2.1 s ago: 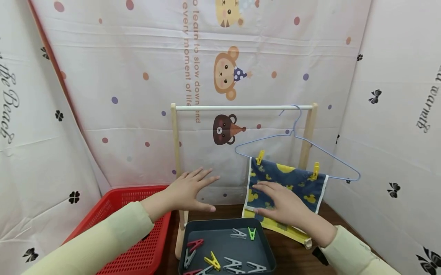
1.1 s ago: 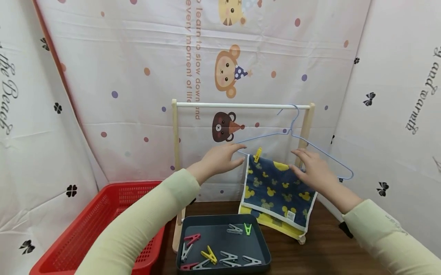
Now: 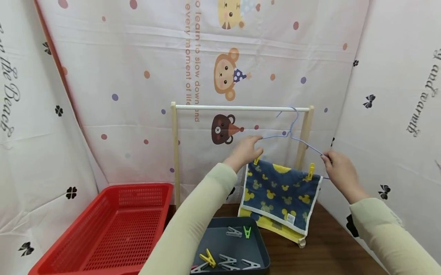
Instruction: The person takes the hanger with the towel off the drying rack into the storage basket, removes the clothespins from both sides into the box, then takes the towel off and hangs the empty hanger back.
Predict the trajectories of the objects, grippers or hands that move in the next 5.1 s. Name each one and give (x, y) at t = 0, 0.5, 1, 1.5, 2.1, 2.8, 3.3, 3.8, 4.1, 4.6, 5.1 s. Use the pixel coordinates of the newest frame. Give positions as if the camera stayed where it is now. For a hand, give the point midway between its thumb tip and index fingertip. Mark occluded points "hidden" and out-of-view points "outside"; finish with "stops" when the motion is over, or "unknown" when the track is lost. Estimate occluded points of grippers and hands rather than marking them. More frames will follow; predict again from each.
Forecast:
light blue wire hanger: (289, 136) (291, 135) (286, 128) (279, 124) (270, 126) (248, 145) (229, 149) (197, 131) (177, 121) (135, 113) (107, 125)
blue and yellow patterned towel: (280, 199) (285, 198) (279, 190) (273, 194) (261, 212) (250, 226) (229, 228) (190, 214) (169, 213) (133, 208) (106, 217)
yellow clothespin: (257, 160) (259, 158) (251, 154) (242, 154) (228, 159) (210, 180) (189, 182) (153, 167) (131, 160) (89, 157) (59, 172)
yellow clothespin: (311, 172) (313, 171) (308, 162) (304, 163) (297, 169) (280, 185) (258, 188) (227, 172) (210, 166) (175, 154) (150, 162)
left hand: (265, 143) (262, 139) (259, 133) (246, 132) (231, 139) (205, 160) (183, 163) (146, 144) (122, 133) (70, 131) (34, 146)
right hand: (325, 158) (330, 155) (326, 146) (322, 143) (313, 148) (290, 166) (281, 179) (293, 184) (293, 187) (287, 190) (278, 192)

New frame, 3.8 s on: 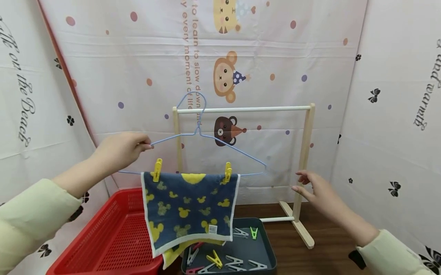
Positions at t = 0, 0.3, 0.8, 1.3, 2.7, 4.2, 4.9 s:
light blue wire hanger: (198, 134) (178, 126) (138, 119) (113, 132) (117, 183) (120, 196) (123, 203)
blue and yellow patterned towel: (189, 214) (171, 214) (139, 210) (115, 220) (118, 240) (120, 248) (121, 249)
yellow clothespin: (157, 170) (137, 165) (98, 163) (71, 178) (75, 226) (85, 245) (83, 249)
yellow clothespin: (227, 173) (211, 167) (177, 157) (154, 165) (154, 209) (156, 222) (156, 224)
left hand: (149, 149) (126, 140) (79, 139) (47, 155) (60, 208) (77, 216) (81, 223)
right hand: (297, 183) (296, 186) (291, 189) (281, 191) (166, 191) (162, 201) (162, 206)

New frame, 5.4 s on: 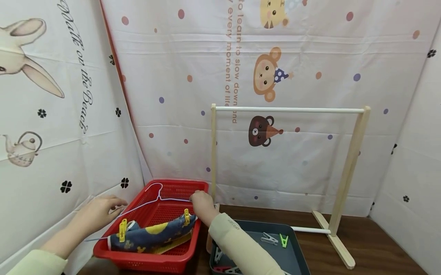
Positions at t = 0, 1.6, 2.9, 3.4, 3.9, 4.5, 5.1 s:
yellow clothespin: (123, 230) (122, 230) (121, 228) (132, 212) (170, 203) (218, 220) (246, 233)
left hand: (124, 212) (125, 228) (120, 226) (128, 213) (169, 205) (217, 222) (246, 237)
right hand: (193, 204) (237, 245) (266, 268) (266, 262) (258, 243) (250, 232) (244, 237)

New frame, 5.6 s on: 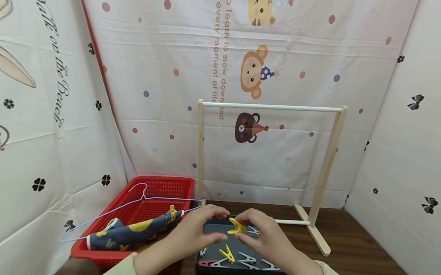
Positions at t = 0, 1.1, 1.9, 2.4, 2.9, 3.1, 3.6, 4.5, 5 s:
yellow clothespin: (237, 227) (254, 217) (253, 241) (258, 244) (263, 247) stops
yellow clothespin: (172, 212) (172, 212) (172, 211) (172, 214) (172, 215) (171, 215) (171, 213) (171, 206) (185, 197)
left hand: (229, 228) (179, 210) (175, 217) (174, 214) (174, 213) (173, 212) (173, 211) (172, 204) (184, 199)
right hand: (236, 232) (254, 224) (255, 245) unknown

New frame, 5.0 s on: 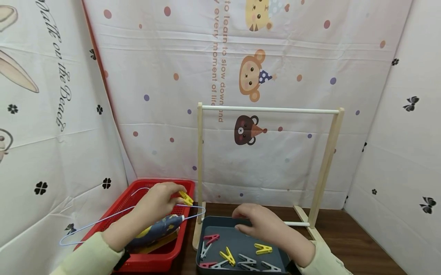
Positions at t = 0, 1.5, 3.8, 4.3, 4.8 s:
light blue wire hanger: (145, 204) (145, 204) hidden hidden (138, 187)
blue and yellow patterned towel: (154, 233) (154, 233) hidden hidden (136, 235)
yellow clothespin: (185, 199) (227, 212) (238, 240) stops
left hand: (184, 201) (219, 212) unknown
right hand: (234, 229) (227, 218) (242, 246) (236, 231) (206, 212)

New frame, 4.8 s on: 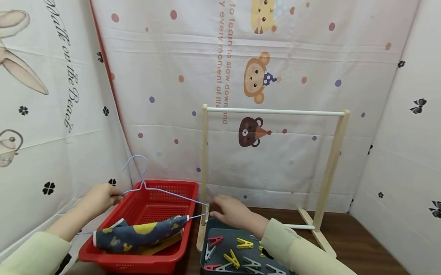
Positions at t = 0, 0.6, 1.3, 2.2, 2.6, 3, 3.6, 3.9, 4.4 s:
light blue wire hanger: (143, 188) (144, 164) (140, 147) (148, 135) (155, 134) (163, 140) (167, 163) (171, 169) (178, 168)
blue and yellow patterned towel: (141, 236) (142, 221) (142, 215) (151, 204) (149, 202) (145, 188) (149, 168) (137, 170) (124, 185)
left hand: (120, 202) (118, 173) (124, 148) (153, 177) (152, 169) (140, 146) (134, 124) (124, 118) (121, 135)
right hand: (211, 214) (189, 185) (189, 168) (195, 157) (198, 162) (200, 171) (203, 188) (208, 193) (216, 193)

